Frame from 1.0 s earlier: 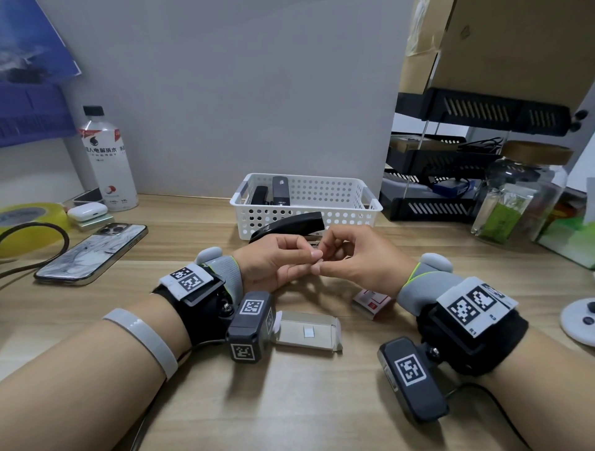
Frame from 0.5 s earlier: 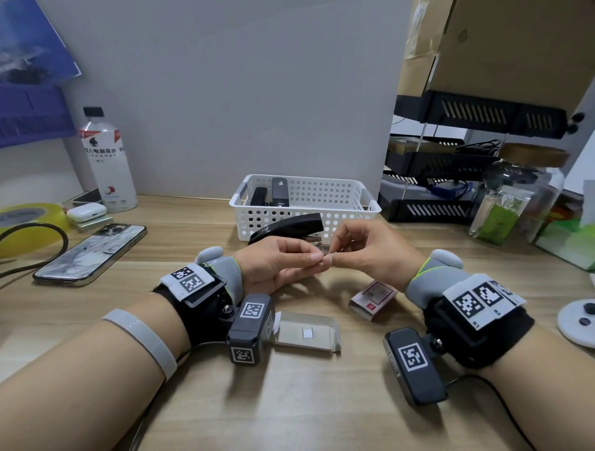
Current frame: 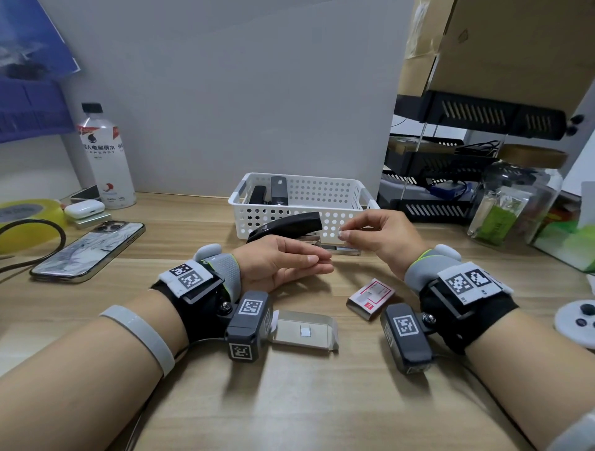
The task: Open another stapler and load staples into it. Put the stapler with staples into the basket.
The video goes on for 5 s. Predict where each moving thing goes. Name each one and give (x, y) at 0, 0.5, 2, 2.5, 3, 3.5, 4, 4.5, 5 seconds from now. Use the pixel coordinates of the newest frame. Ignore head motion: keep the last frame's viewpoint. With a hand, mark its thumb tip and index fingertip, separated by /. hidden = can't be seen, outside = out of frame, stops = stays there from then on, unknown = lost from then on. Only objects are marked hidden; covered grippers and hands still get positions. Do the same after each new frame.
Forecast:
black stapler: (289, 226) (289, 226) (289, 226) (290, 238) (289, 237) (289, 240) (287, 225) (305, 193) (306, 197)
left hand: (313, 263)/(327, 258) (313, 263)/(327, 258) (313, 302)/(321, 299) (303, 227)/(300, 205) (285, 241)/(287, 234) (284, 242)/(285, 231) (224, 187)/(218, 203) (235, 197)/(239, 206) (259, 217)/(239, 228)
right hand: (341, 237)/(343, 232) (330, 247)/(337, 243) (352, 230)/(340, 243) (366, 238)/(359, 243) (337, 230)/(328, 234) (311, 235)/(310, 224) (285, 204)/(297, 213) (310, 183)/(316, 184) (315, 180)/(324, 173)

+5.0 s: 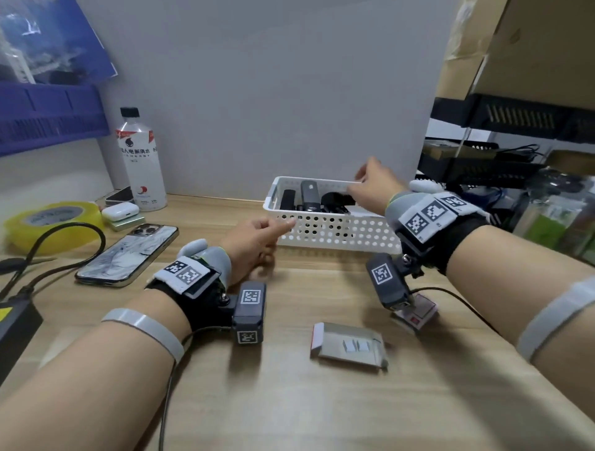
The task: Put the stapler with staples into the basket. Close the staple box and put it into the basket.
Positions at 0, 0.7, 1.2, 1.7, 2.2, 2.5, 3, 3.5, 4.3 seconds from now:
red and white staple box sleeve: (417, 312) (417, 312) (410, 312) (390, 287) (373, 282) (371, 282) (372, 270) (365, 270) (382, 186)
cardboard staple box tray: (350, 346) (348, 295) (337, 279) (339, 281) (340, 279) (342, 280) (343, 267) (342, 268) hidden
left hand: (297, 224)/(276, 234) (347, 304)/(346, 281) (337, 287)/(334, 270) (339, 289)/(337, 272) (342, 290)/(341, 272) (350, 289)/(347, 273) (337, 265)/(339, 260) (347, 261)/(340, 259) (297, 188)/(295, 203)
right hand: (351, 185)/(359, 177) (396, 275)/(393, 274) (412, 314)/(393, 297) (394, 300)/(387, 279) (376, 293)/(371, 273) (369, 294)/(366, 273) (369, 280)/(368, 263) (364, 282)/(362, 264) (380, 194)/(386, 184)

